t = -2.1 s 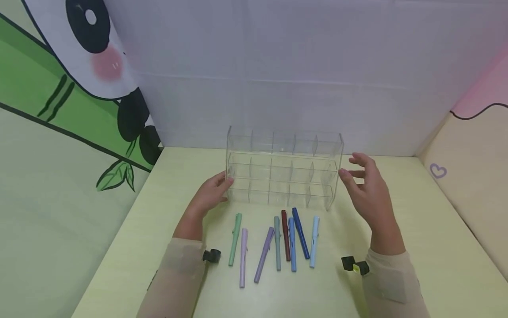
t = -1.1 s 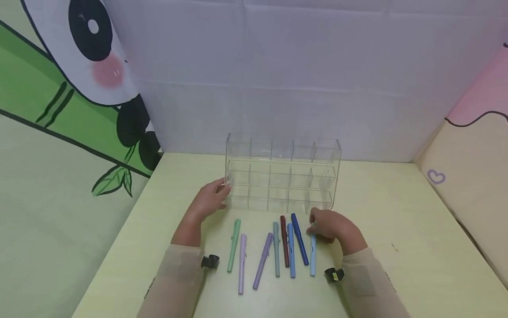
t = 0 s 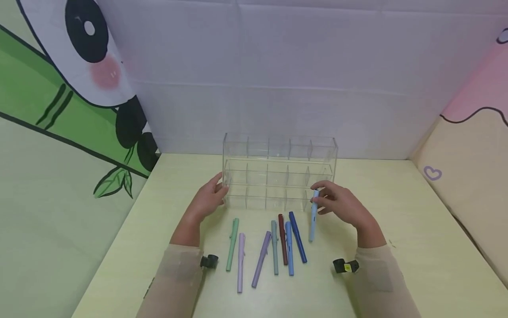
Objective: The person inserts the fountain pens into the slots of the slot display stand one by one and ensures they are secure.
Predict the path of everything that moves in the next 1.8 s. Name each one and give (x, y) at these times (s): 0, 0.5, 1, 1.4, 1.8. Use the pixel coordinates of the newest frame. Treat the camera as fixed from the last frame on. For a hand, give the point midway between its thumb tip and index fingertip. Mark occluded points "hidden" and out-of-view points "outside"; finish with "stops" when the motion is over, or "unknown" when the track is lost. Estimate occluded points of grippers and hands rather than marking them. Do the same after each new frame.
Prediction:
light blue fountain pen: (314, 216) (317, 189) (318, 168) (308, 149) (295, 128)
right hand: (304, 195) (319, 170) (318, 149) (309, 129) (299, 107)

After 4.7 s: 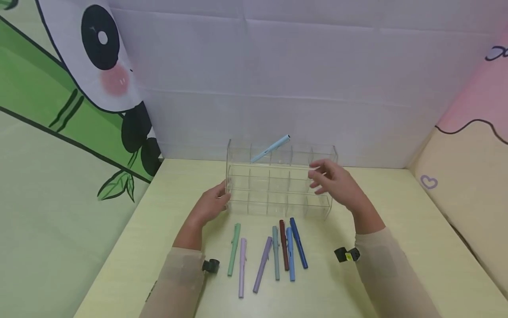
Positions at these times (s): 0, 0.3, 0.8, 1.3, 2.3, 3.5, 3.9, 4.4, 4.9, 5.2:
navy blue fountain pen: (298, 243) (298, 243) (298, 243) (298, 243) (302, 233) (314, 167) (314, 139) (310, 133) (300, 142) (294, 147)
right hand: (301, 168) (293, 204) (286, 224) (285, 227) (287, 217) (309, 146) (314, 119) (313, 117) (303, 125) (297, 132)

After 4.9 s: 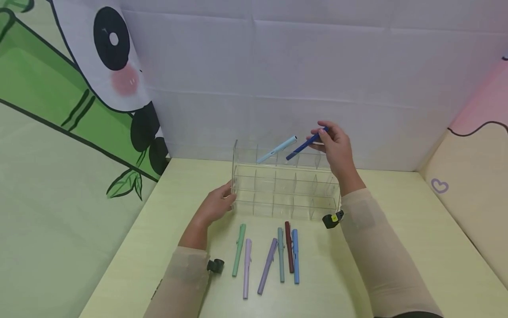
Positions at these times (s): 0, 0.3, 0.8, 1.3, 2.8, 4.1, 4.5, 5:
navy blue fountain pen: (307, 143) (301, 148) stops
right hand: (311, 126) (304, 133) (301, 137) (299, 139) (300, 211) (285, 244) (288, 240) (288, 226)

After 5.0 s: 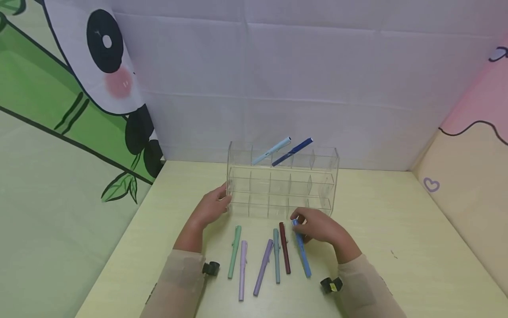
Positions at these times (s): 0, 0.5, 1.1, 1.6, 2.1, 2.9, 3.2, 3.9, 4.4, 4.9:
medium blue fountain pen: (302, 248) (309, 226) (324, 188) (334, 173) (337, 142) (320, 142) (316, 145) (315, 147) stops
right hand: (284, 223) (300, 202) (327, 171) (343, 160) (346, 129) (328, 129) (323, 132) (322, 134) (346, 134) (299, 187)

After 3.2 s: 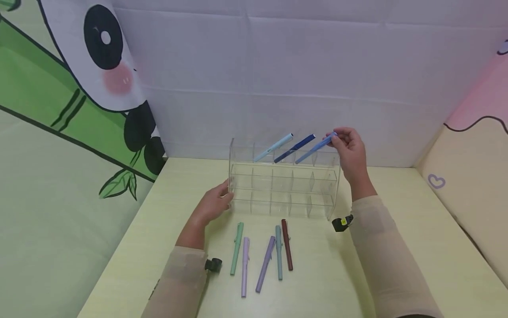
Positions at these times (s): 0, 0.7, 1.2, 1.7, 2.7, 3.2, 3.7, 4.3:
dark red fountain pen: (287, 245) (287, 245) (287, 245) (287, 245) (283, 253) (294, 248) (296, 226) (289, 188)
right hand: (326, 134) (324, 136) (349, 137) (298, 191) (269, 237) (275, 231) (280, 207) (287, 168)

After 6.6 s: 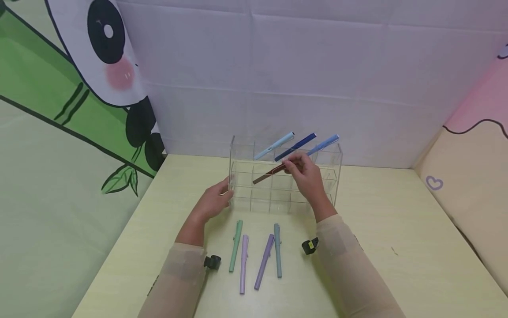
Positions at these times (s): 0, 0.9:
right hand: (279, 162) (298, 170)

